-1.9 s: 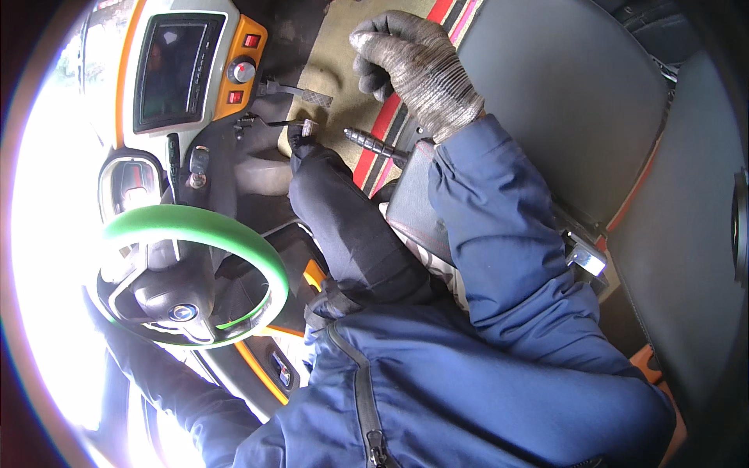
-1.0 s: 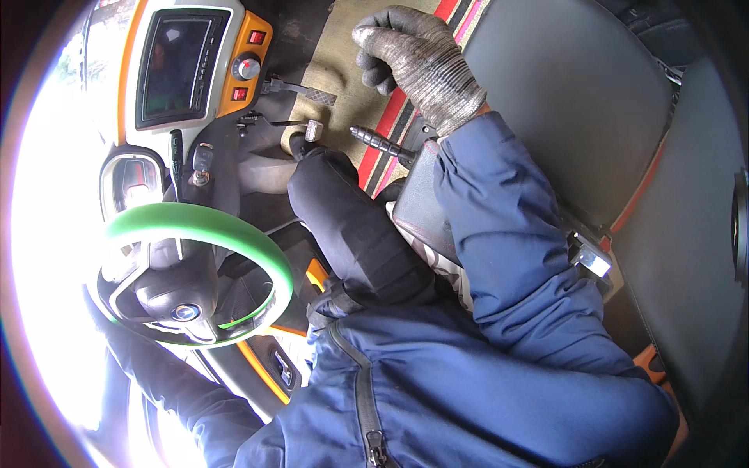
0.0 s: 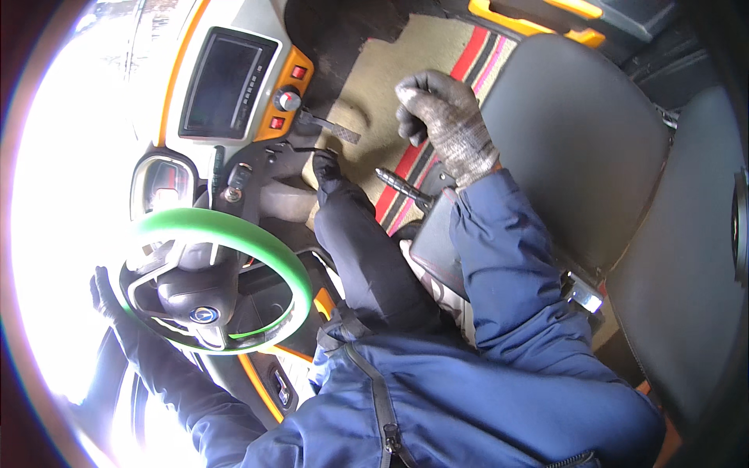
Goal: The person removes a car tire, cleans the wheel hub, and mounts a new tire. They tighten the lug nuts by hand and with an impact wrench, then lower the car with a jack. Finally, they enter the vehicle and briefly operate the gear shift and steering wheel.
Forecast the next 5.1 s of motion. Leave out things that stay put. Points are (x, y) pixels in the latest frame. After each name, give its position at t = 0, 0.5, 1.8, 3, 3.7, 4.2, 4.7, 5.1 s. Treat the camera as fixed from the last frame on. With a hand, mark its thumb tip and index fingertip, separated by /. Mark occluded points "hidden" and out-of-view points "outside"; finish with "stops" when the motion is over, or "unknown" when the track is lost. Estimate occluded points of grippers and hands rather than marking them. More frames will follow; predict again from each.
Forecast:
white driver's car door with orange inner trim: (258, 386) (258, 386) (258, 386) (258, 386) (258, 386) (243, 377) (256, 376) (265, 369)
black handbrake lever: (401, 185) (401, 185) (401, 185) (386, 186) (418, 194) hidden hidden hidden
left hand: (98, 272)/(98, 268) (102, 272)/(104, 269) (104, 267)/(111, 266) (120, 276)/(108, 269) (134, 344)/(136, 337) (209, 369)/(213, 367) (223, 378)/(229, 375) (233, 380)/(238, 376)
right hand: (403, 92)/(399, 97) (404, 95)/(401, 98) (409, 94)/(408, 98) (373, 177)/(404, 170) (404, 178)/(416, 170) (426, 158)/(423, 150) (429, 121)/(431, 115) (294, 26)/(315, 17)

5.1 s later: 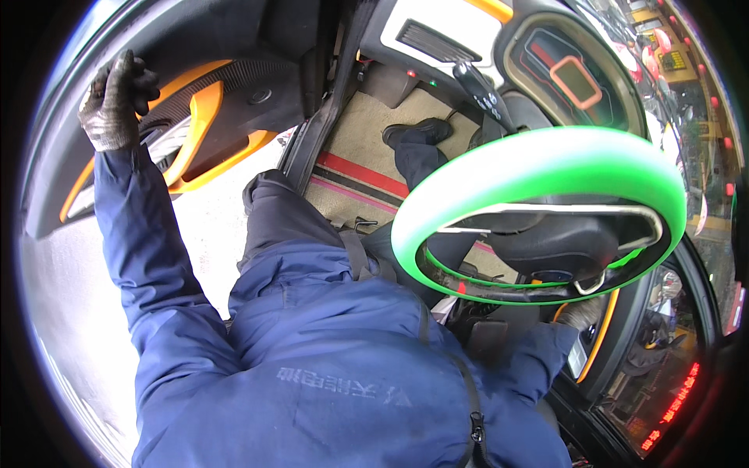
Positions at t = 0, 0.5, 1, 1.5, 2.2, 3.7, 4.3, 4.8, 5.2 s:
white driver's car door with orange inner trim: (176, 117) (171, 99) (163, 85) (165, 74) (151, 106) (144, 111) (222, 190) (303, 201) (285, 215)
left hand: (125, 56)/(135, 60) (110, 74)/(121, 72) (127, 96)/(137, 103) (162, 129)/(171, 135) (140, 186)/(148, 176) (72, 202)/(72, 202) (74, 237)/(77, 230) (111, 168)/(122, 162) (140, 99)/(145, 96)
right hand: (606, 284)/(602, 274) (727, 280)/(721, 251) (662, 94)/(655, 56) (613, 112)/(611, 107) (532, 237)/(543, 223) (103, 237)/(115, 233) (145, 295)/(157, 284) (203, 353)/(213, 352) (203, 365)/(207, 365)

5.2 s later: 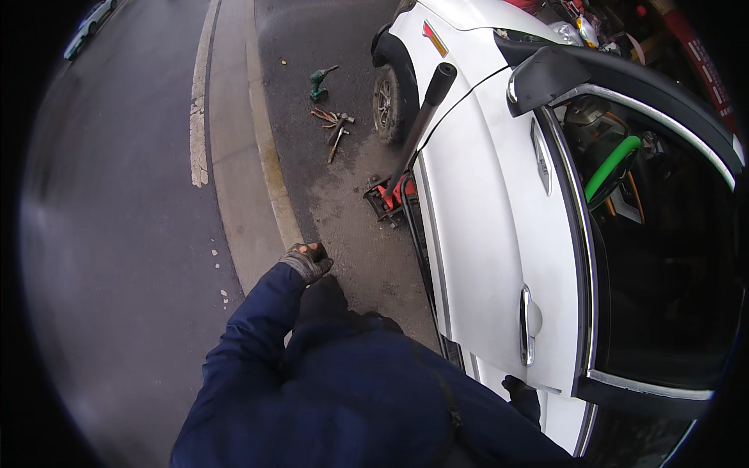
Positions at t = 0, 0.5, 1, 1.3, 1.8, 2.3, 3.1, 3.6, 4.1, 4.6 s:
left hand: (327, 263)/(317, 259) (262, 193)/(266, 189) (262, 172)/(257, 171) (263, 164)/(260, 167) (266, 169)/(263, 169) (275, 149)/(272, 148) (271, 164)/(269, 164) (269, 174)/(263, 172) (321, 123)/(320, 122) (352, 113)/(355, 112)
right hand: (513, 373)/(511, 374) (449, 332)/(447, 333) (427, 133)/(452, 116) (414, 128)/(436, 115) (422, 131)/(439, 122) (435, 126)/(453, 122) (432, 131)/(448, 126) (421, 126)/(430, 125) (386, 125)/(407, 115) (384, 128)/(413, 133)

